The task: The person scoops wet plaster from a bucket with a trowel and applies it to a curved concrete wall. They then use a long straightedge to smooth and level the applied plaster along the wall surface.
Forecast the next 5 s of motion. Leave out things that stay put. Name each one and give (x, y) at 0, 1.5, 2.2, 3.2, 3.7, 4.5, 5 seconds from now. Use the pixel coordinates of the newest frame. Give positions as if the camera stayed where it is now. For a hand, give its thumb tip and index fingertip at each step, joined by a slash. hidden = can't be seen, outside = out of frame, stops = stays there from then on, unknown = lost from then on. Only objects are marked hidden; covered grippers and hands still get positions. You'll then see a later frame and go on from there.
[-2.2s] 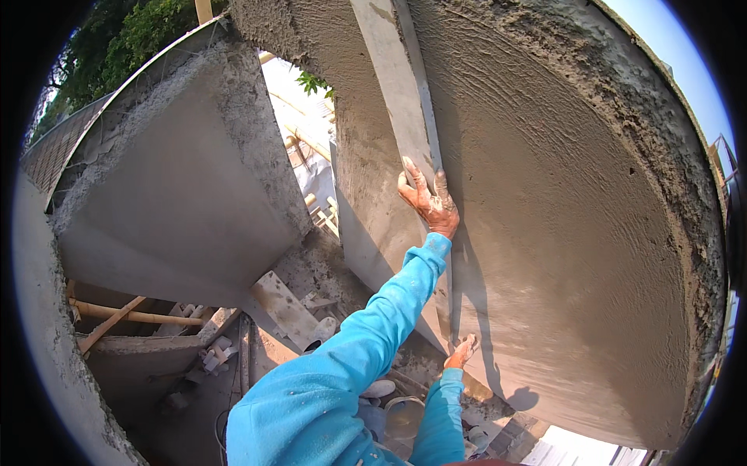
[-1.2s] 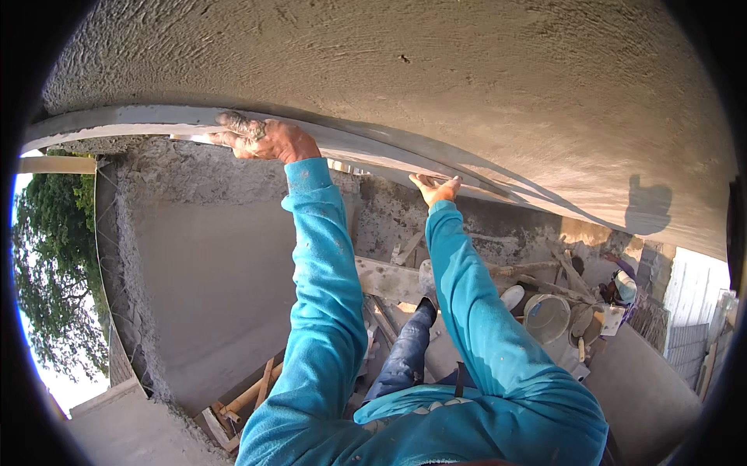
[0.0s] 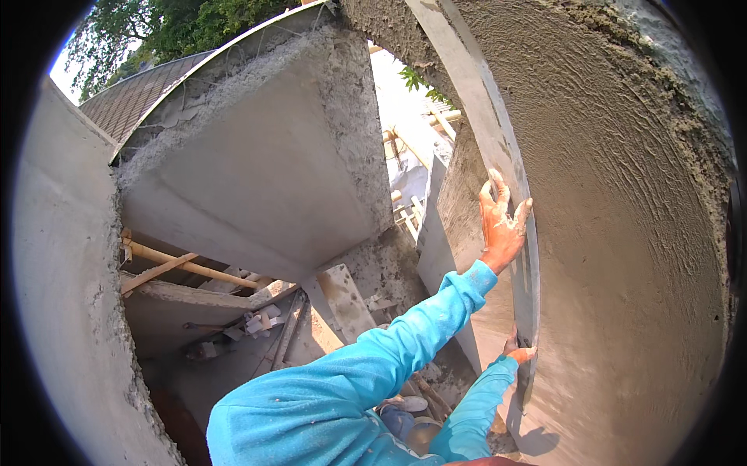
long metal straightedge: (524, 245) (514, 241) (492, 219) (517, 228) (497, 219) (479, 231) (475, 224)
left hand: (529, 203)/(492, 172) (518, 191)/(478, 162) (483, 172)/(448, 150) (509, 176)/(466, 154) (481, 172)/(444, 154) (466, 191)/(435, 177) (467, 182)/(436, 169)
right hand: (519, 325)/(530, 337) (533, 334)/(525, 327) (524, 313)/(520, 314) (550, 338)/(552, 339) (536, 321)/(541, 327) (530, 334)/(532, 335) (521, 324)/(531, 328)

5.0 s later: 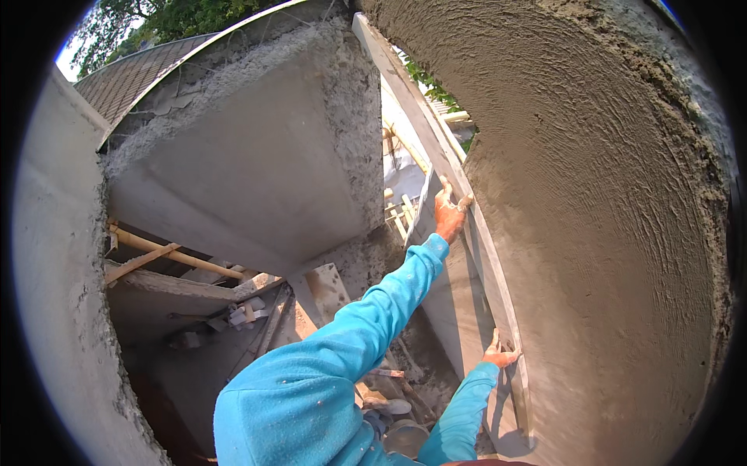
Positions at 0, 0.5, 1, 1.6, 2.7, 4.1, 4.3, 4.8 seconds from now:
long metal straightedge: (477, 239) (480, 240) (483, 234) (481, 227) (493, 221) (488, 214) (488, 216) (502, 223)
left hand: (476, 197)/(444, 179) (475, 197)/(445, 179) (475, 192)/(442, 172) (477, 181)/(442, 170) (489, 175)/(457, 161) (483, 171)/(451, 160) (484, 171)/(450, 157) (496, 175)/(456, 163)
right hand: (513, 340)/(522, 343) (520, 343)/(524, 346) (519, 336)/(527, 342) (519, 339)/(522, 343) (531, 339)/(534, 342) (503, 317)/(527, 332) (512, 319)/(530, 332) (516, 334)/(545, 344)

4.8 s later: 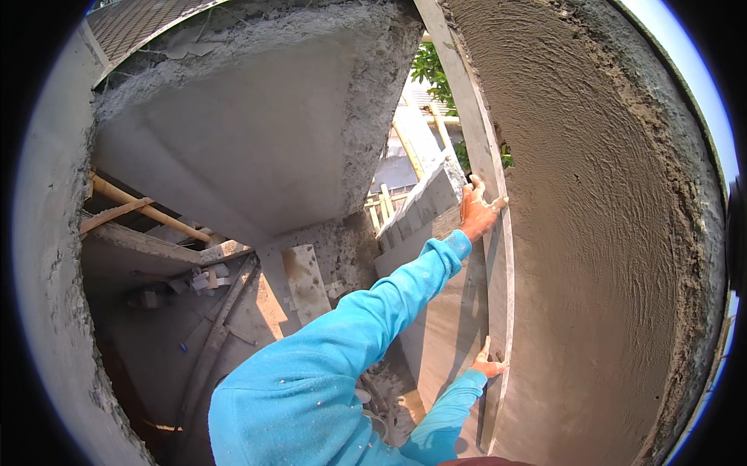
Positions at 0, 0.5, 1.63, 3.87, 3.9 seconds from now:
long metal straightedge: (498, 242) (508, 243) (514, 363) (420, 346) (417, 345)
left hand: (509, 201)/(472, 179) (517, 201)/(482, 171) (536, 371)/(534, 322) (442, 292)/(415, 273) (438, 292)/(410, 273)
right hand: (489, 344)/(513, 356) (512, 355)/(514, 354) (498, 451)/(502, 449) outside outside

